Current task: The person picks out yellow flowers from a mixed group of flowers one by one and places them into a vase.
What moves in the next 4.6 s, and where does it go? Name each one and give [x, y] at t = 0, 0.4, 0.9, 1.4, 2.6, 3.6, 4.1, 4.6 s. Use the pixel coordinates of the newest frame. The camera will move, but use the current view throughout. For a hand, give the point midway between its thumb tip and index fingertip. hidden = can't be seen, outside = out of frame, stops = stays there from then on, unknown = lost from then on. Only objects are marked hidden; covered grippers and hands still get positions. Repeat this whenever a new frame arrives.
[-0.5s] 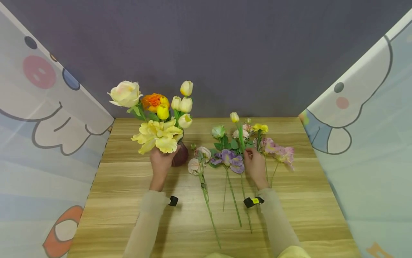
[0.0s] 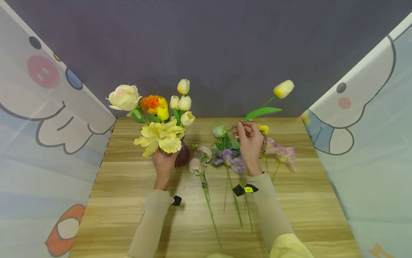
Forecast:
pale yellow tulip: [265, 106] [260, 105] [228, 92] [202, 92] [195, 108] [188, 118] [187, 115] [187, 115]
right hand: [240, 124] [230, 112] [204, 110] [186, 117] [186, 120] [185, 137] [206, 146] [229, 153]

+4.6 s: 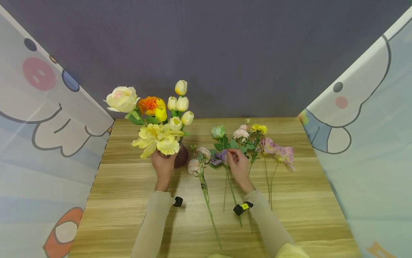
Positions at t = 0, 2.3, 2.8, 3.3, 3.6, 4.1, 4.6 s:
yellow carnation: [258, 133] [300, 95] [268, 92] [212, 113] [205, 121] [207, 122] [196, 127]
right hand: [228, 154] [249, 102] [221, 106] [187, 125] [183, 133] [193, 124] [186, 130]

